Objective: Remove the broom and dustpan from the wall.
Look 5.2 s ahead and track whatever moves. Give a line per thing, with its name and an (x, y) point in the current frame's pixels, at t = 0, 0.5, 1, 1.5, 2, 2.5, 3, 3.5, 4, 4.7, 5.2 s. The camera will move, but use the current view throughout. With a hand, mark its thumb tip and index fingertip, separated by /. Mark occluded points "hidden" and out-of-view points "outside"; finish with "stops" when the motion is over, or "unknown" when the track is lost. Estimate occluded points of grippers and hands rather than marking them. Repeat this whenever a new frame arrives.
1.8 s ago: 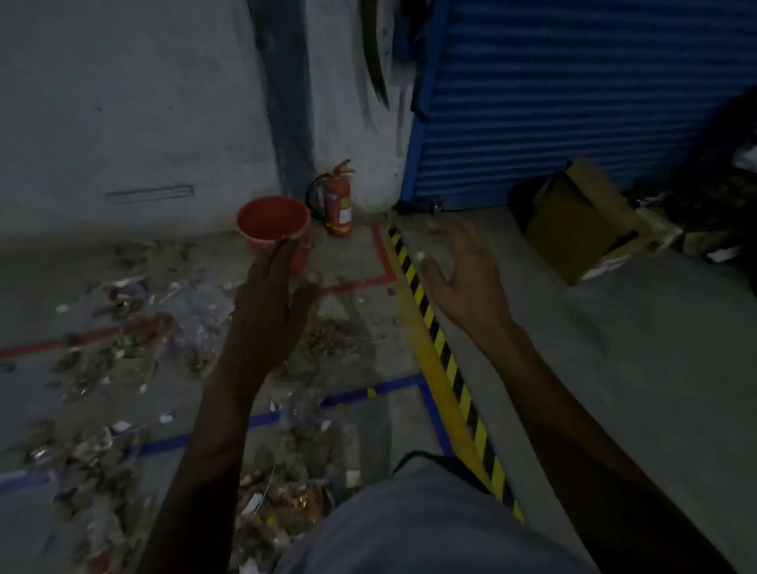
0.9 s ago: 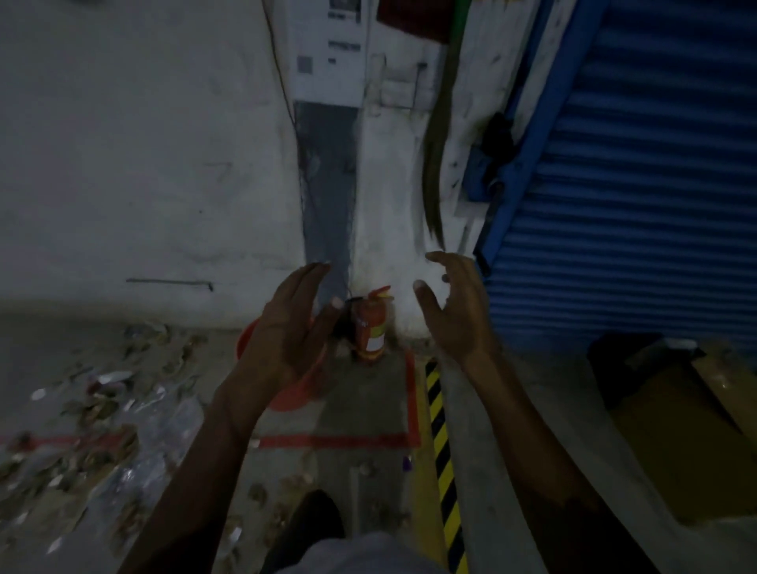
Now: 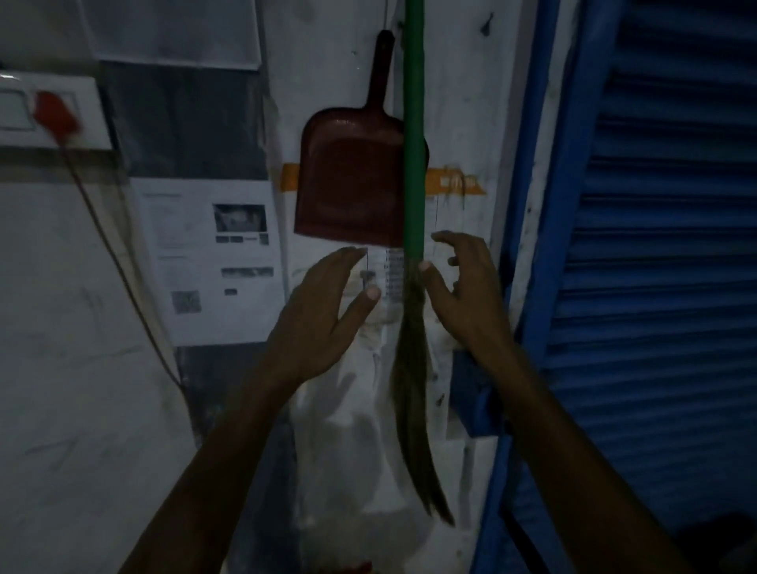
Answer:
green-handled grass broom: (414, 254) (414, 254) (411, 187) (415, 156) (425, 148) (412, 187) (427, 178) (442, 154) (440, 134) (442, 153) (449, 311)
red plastic dustpan: (352, 175) (352, 175) (352, 175) (352, 175) (352, 175) (352, 175) (352, 175) (372, 177) (378, 151) (377, 182) (386, 331)
left hand: (371, 285)/(362, 247) (379, 119)/(366, 88) outside outside outside outside outside outside outside outside (420, 135)/(421, 141)
right hand: (427, 262)/(436, 235) (418, 96)/(423, 73) outside outside outside outside/(414, 31) outside outside outside outside (435, 154)/(428, 169)

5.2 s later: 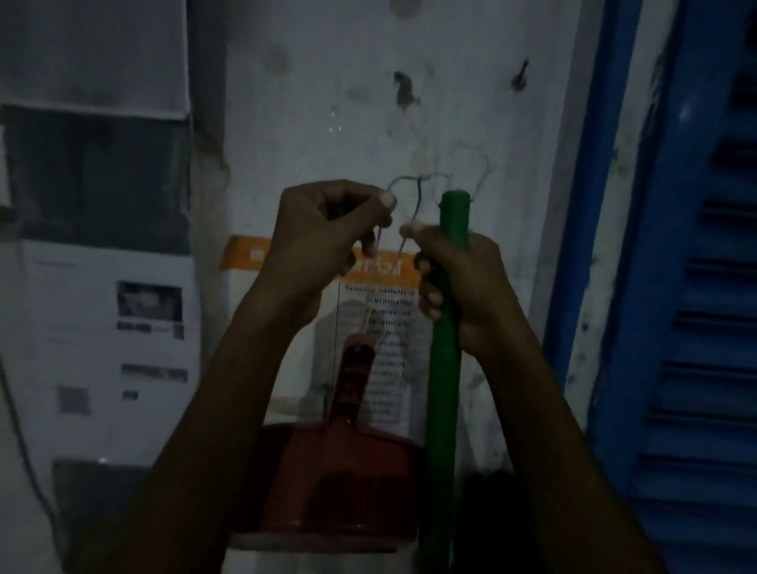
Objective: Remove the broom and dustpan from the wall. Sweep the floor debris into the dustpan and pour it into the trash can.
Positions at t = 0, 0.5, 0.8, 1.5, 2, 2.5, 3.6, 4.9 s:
green-handled grass broom: (441, 456) outside outside hidden hidden hidden hidden hidden
red plastic dustpan: (331, 479) outside outside outside hidden hidden outside outside
left hand: (383, 200)/(386, 209) (373, 331)/(384, 325) (329, 446)/(334, 459) outside unknown
right hand: (412, 229)/(409, 249) outside/(348, 537) outside unknown

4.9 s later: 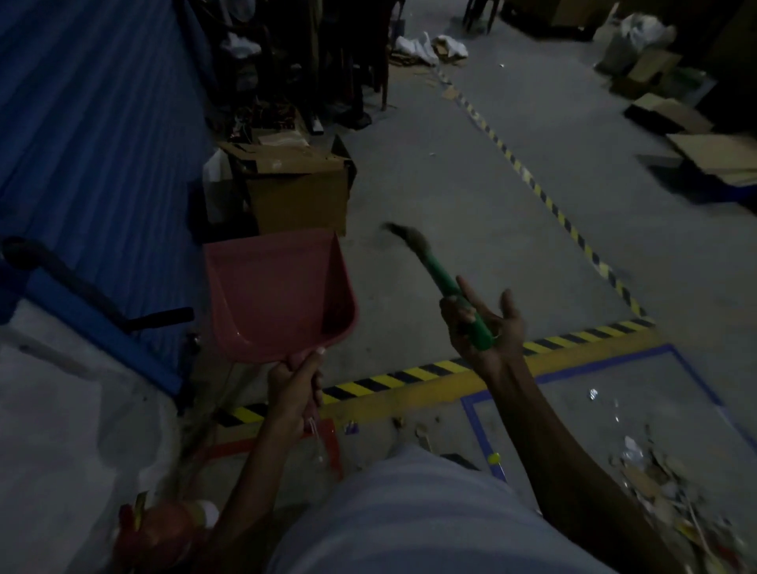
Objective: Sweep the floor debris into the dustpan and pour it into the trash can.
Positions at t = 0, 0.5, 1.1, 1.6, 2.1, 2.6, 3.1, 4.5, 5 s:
green-handled grass broom: (435, 272) (490, 194) (545, 252) (519, 333) (462, 425) (394, 464) (367, 501) (373, 477) (425, 453)
red plastic dustpan: (279, 296) (287, 307) (362, 366) (377, 448) (319, 469) (308, 482) (271, 498) (234, 503) (281, 455)
left hand: (320, 350)/(319, 367) (332, 366)/(328, 382) (414, 420)/(414, 444) (449, 498)/(453, 517) (374, 520)/(371, 541) (340, 523)/(346, 537) (306, 526)/(309, 539) (275, 530)/(279, 543) (313, 492)/(315, 502)
right hand: (492, 287)/(448, 286) (478, 358)/(498, 322) (526, 342)/(526, 350) (525, 401)/(544, 399) (474, 468)/(484, 472) (405, 501)/(414, 496) (389, 532)/(388, 506) (383, 505)/(389, 509) (421, 476)/(425, 483)

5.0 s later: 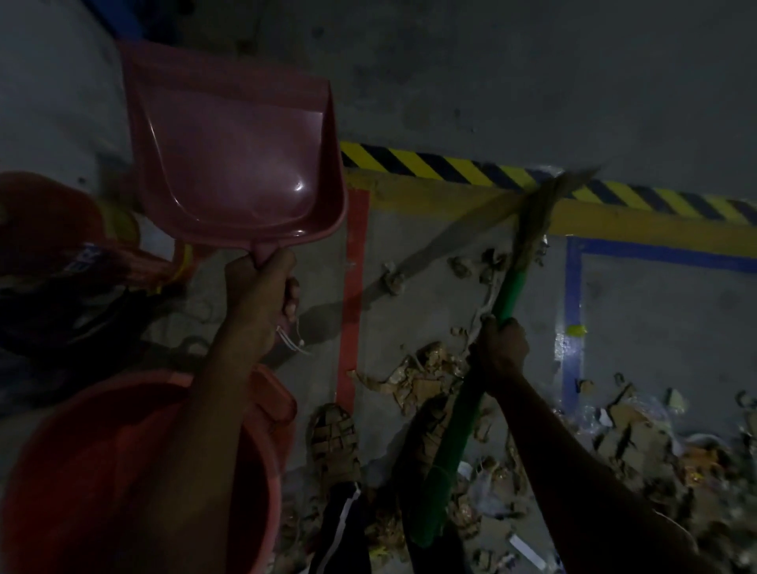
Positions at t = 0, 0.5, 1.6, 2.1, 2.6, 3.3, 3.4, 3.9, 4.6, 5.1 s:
green-handled grass broom: (513, 284) (479, 242) (503, 336) (429, 333) (516, 411) (474, 457) (475, 476) (629, 552) (459, 540) outside
red plastic dustpan: (234, 151) (319, 138) (327, 247) (283, 265) (319, 299) (376, 414) (380, 421) (378, 433) (317, 466) (321, 479)
cardboard and paper scraps: (662, 456) (662, 456) (662, 456) (662, 456) (662, 456) (662, 456) (662, 456) outside outside outside
left hand: (290, 256)/(287, 274) (349, 236)/(347, 250) (349, 343)/(348, 362) (315, 368)/(312, 391) (332, 409)/(326, 435) (392, 505)/(390, 545) (389, 518)/(389, 555) (387, 522)/(383, 558) (318, 550)/outside (325, 572)/outside
right hand: (491, 315)/(490, 328) (471, 265)/(472, 275) (483, 381)/(496, 370) (430, 394)/(441, 362) (514, 457)/(513, 446) (475, 517)/(478, 486) (477, 528)/(478, 499) outside outside/(462, 572) outside

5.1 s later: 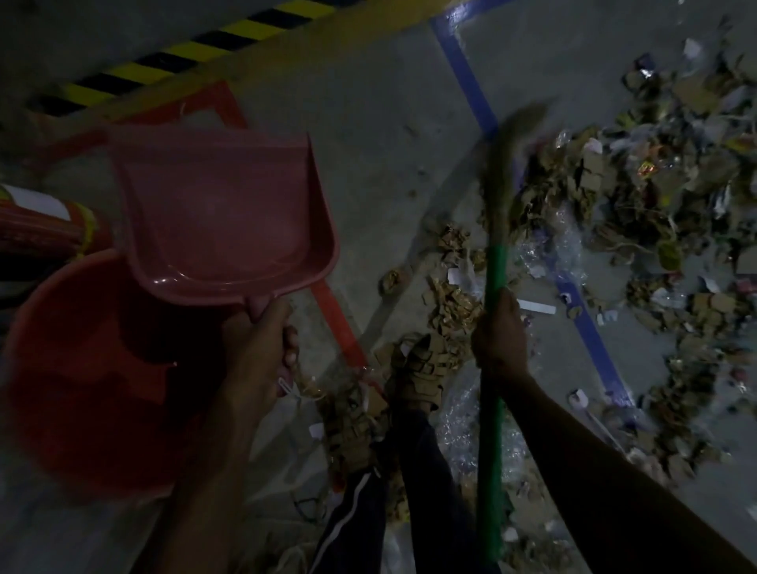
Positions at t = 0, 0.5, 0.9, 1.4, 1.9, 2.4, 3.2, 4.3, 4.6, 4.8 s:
green-handled grass broom: (497, 260) (451, 303) (574, 284) (436, 382) (625, 367) (483, 441) (473, 520) outside outside outside
red plastic dustpan: (222, 215) (234, 222) (255, 209) (297, 292) (387, 358) (356, 423) outside outside outside outside
cardboard and paper scraps: (633, 189) (630, 191) (652, 190) (626, 199) (654, 181) (630, 199) (593, 224) (514, 296) (509, 290) (496, 299)
clear bubble wrap piece: (473, 432) (473, 432) (473, 432) (473, 432) (473, 432) (473, 432) (473, 432) (473, 432) (501, 468) (517, 478)
translucent white plastic bag: hidden hidden (398, 558) (398, 558) (398, 558) (398, 558) (398, 558) (398, 558) outside outside
left hand: (283, 301)/(280, 312) (299, 308)/(294, 318) (312, 312)/(301, 314) (349, 379)/(345, 398) (438, 436)/(446, 466) (415, 473)/(427, 507) outside outside outside outside
right hand: (485, 320)/(490, 295) (471, 356)/(467, 326) (567, 345)/(572, 329) (472, 424)/(458, 396) (628, 434)/(641, 397) (520, 486)/(503, 449) (508, 567)/(491, 533) outside outside outside

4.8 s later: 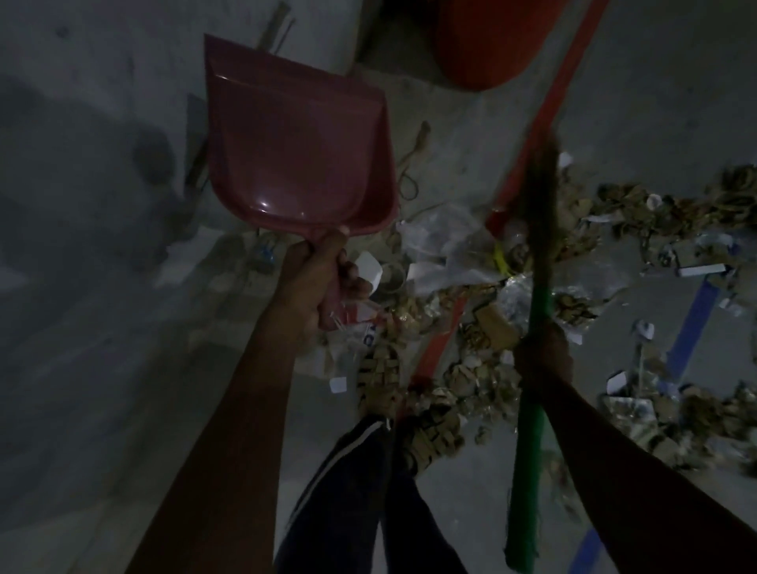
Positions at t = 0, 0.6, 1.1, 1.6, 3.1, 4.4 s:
green-handled grass broom: (541, 298) (424, 317) (425, 320) (306, 297) (431, 254) (409, 370)
red plastic dustpan: (302, 144) (249, 222) (129, 260) (114, 272) (258, 176) (106, 366)
cardboard and paper scraps: (662, 213) (576, 240) (523, 254) (480, 261) (563, 213) (514, 290)
clear bubble wrap piece: (568, 296) (580, 312) stops
translucent white plastic bag: (450, 249) (449, 254) (488, 258) (505, 267) stops
small white box: (368, 272) (368, 272) (368, 272) (368, 272) (368, 272) (432, 327)
left hand: (349, 229)/(345, 256) (296, 284)/(303, 311) (198, 325)/(196, 353) (176, 344)/(173, 373) (293, 256)/(291, 278) (155, 444)/(147, 478)
right hand: (527, 345)/(538, 326) (427, 357)/(432, 334) (399, 363)/(423, 345) (307, 327)/(316, 312) (419, 286)/(423, 279) (394, 415)/(404, 400)

